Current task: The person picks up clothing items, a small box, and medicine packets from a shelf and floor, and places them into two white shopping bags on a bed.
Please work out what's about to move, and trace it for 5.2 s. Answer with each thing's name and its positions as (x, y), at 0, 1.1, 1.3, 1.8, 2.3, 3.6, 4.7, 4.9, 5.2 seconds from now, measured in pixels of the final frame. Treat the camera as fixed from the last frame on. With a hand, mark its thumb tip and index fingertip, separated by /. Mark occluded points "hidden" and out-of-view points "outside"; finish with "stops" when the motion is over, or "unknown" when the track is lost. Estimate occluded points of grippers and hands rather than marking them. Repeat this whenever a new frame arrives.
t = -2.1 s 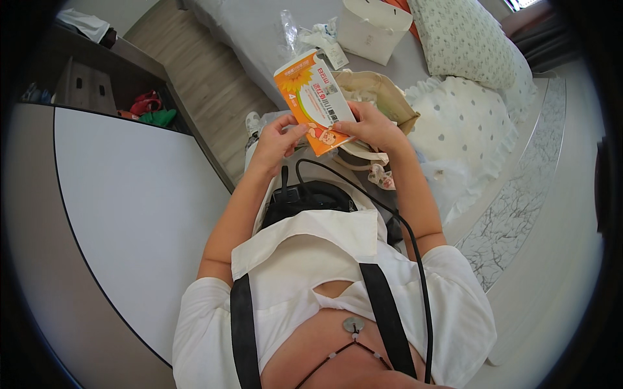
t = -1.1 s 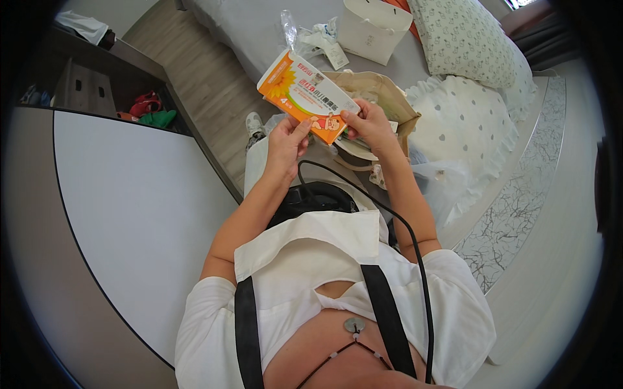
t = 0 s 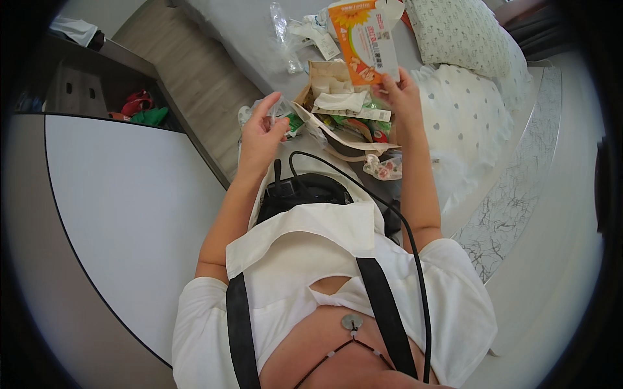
orange and white medicine box: (365, 43) (338, 51) stops
amber pill blister pack: hidden hidden (324, 103) (352, 100) (346, 97) (318, 101) (319, 102) (319, 98) (299, 93)
flat white medicine sachets: hidden hidden hidden (357, 127) (331, 119) (358, 108) (338, 123) (337, 123) (326, 104)
red and yellow snack packet: hidden hidden hidden (337, 97) (317, 102) (293, 100) (297, 106) (301, 111) (287, 107)
clear plastic bag of medicine packets: (288, 123) (284, 128) (287, 126) (274, 116) (271, 118) hidden hidden hidden hidden
left hand: (287, 121)/(280, 96) (275, 135)/(273, 114) (277, 130)/(279, 111) (320, 112)/(322, 106) (323, 113)/(320, 111) (300, 102)/(299, 109) (308, 112)/(307, 113) (317, 120)/(315, 116) (309, 112)/(304, 109)
right hand: (383, 76)/(383, 67) (317, 121)/(311, 106) (330, 115)/(326, 102) (363, 127)/(358, 119) (342, 121)/(339, 106) (370, 115)/(370, 108) (349, 122)/(350, 122) (345, 116)/(340, 114) (350, 90)/(336, 86)

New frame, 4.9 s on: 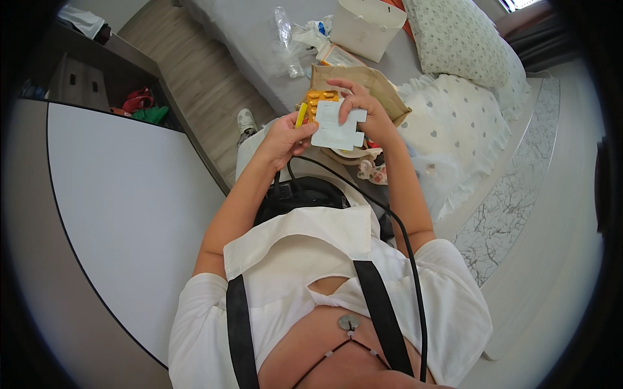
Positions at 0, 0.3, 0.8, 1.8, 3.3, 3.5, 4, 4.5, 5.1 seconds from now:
amber pill blister pack: (319, 102) (301, 96) (314, 104) (354, 147) (355, 114) (352, 79) (322, 121) (315, 109) (313, 99)
flat white medicine sachets: (337, 126) (326, 107) (344, 106) (351, 118) (356, 84) (358, 56) (344, 113) (363, 101) (332, 128)
red and yellow snack packet: (302, 114) (288, 109) (298, 105) (313, 107) (327, 72) (326, 39) (305, 66) stops
left hand: (317, 123)/(315, 119) (310, 115)/(305, 112) (305, 114)/(310, 113) (294, 109)/(300, 109) (282, 105)/(287, 98) (286, 108)/(292, 103) (316, 110)/(318, 109) (302, 103)/(306, 105) (301, 102)/(303, 101)
right hand: (345, 120)/(340, 117) (350, 95)/(337, 91) (346, 106)/(345, 96) (354, 117)/(348, 106) (359, 82)/(357, 74) (359, 60)/(359, 53) (352, 110)/(349, 101) (372, 106)/(368, 100) (342, 120)/(341, 115)

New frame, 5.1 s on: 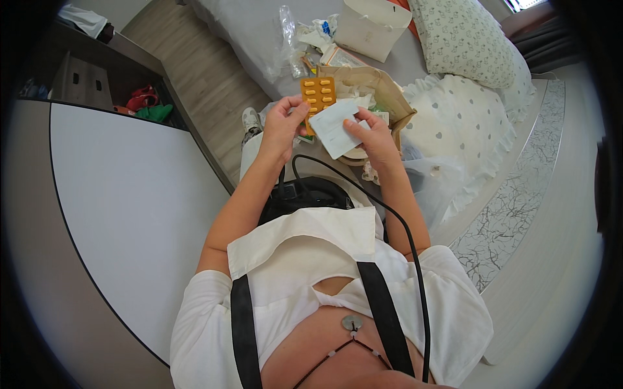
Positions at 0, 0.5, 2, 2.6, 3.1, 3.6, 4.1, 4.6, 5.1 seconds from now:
amber pill blister pack: (318, 99) (343, 90) hidden hidden hidden hidden hidden hidden hidden
flat white medicine sachets: (337, 128) (349, 118) (336, 119) (287, 132) hidden hidden hidden hidden hidden
roll of white plastic bags: (340, 103) (340, 103) (340, 103) (340, 103) (337, 102) (335, 98) (345, 90) (342, 81) (278, 56)
left hand: (306, 103)/(308, 101) (281, 100)/(288, 96) (268, 96)/(284, 96) (259, 94)/(278, 94) (267, 99)/(284, 98) (278, 99)/(290, 96) (312, 106)/(303, 82) (326, 103)/(317, 74) (264, 74)/(265, 73)
right hand: (348, 121)/(346, 116) (355, 114)/(357, 113) (342, 127)/(340, 120) (296, 137)/(290, 123) (333, 100)/(336, 84) (346, 101)/(344, 87) (380, 80)/(378, 79) (356, 102)/(364, 70) (363, 109)/(356, 102)

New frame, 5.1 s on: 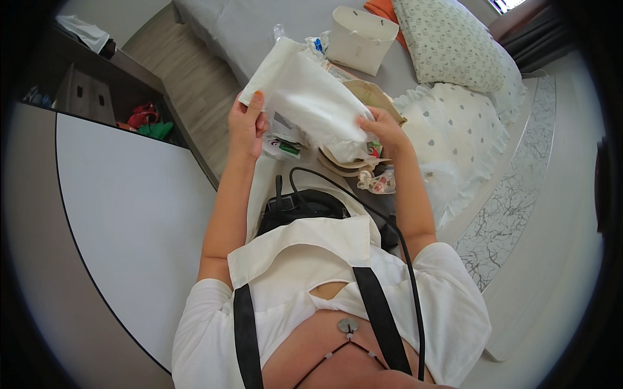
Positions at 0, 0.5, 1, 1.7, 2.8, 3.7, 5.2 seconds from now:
roll of white plastic bags: (272, 74) (250, 74) (294, 97) (333, 124) (326, 130) (329, 136) (322, 129)
clear plastic bag of medicine packets: (283, 139) (278, 140) (280, 146) hidden hidden hidden (261, 138)
left hand: (260, 91)/(261, 91) (243, 91)/(242, 91) (283, 115)/(276, 96) (304, 130)/(312, 117) (313, 130)/(304, 118) (301, 125)/(299, 128) (305, 119)/(310, 125)
right hand: (355, 121)/(348, 115) (362, 154)/(354, 143) (415, 99)/(387, 91) (370, 66)/(355, 63) (351, 116)/(347, 120) (344, 125)/(352, 114) (342, 116)/(339, 112)

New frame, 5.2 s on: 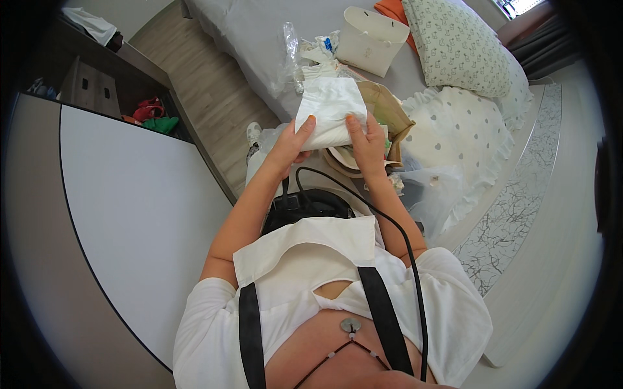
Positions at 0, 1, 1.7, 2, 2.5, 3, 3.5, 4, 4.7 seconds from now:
roll of white plastic bags: (331, 129) (330, 129) (331, 126) (333, 128) (326, 133) (329, 132) (322, 133) stops
right hand: (351, 116)/(347, 112) (351, 114)/(345, 116) (353, 114)/(345, 114) (360, 111)/(353, 110) (338, 124)/(338, 119) (347, 116)/(340, 116) (341, 116)/(334, 119) (340, 116)/(334, 118) (336, 120)/(333, 118)

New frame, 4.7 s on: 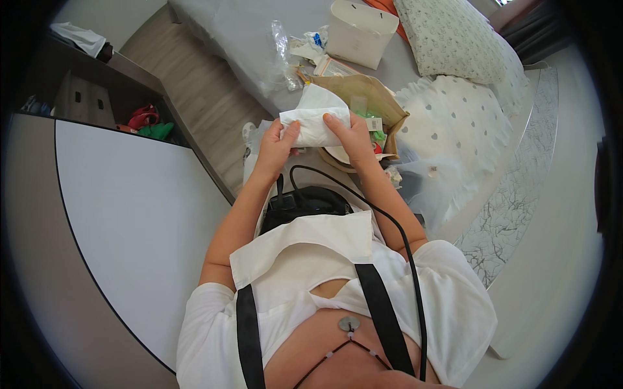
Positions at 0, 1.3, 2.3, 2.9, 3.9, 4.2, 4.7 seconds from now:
left hand: (297, 123)/(300, 120) (303, 139)/(304, 121) (304, 137)/(302, 120) (305, 129)/(307, 126) (306, 133)/(303, 127) (309, 150)/(307, 122) (310, 136)/(305, 125)
right hand: (328, 116)/(326, 114) (341, 108)/(334, 113) (345, 103)/(332, 104) (332, 115)/(329, 117) (332, 115)/(333, 113) (333, 113)/(329, 115) (337, 109)/(337, 113)

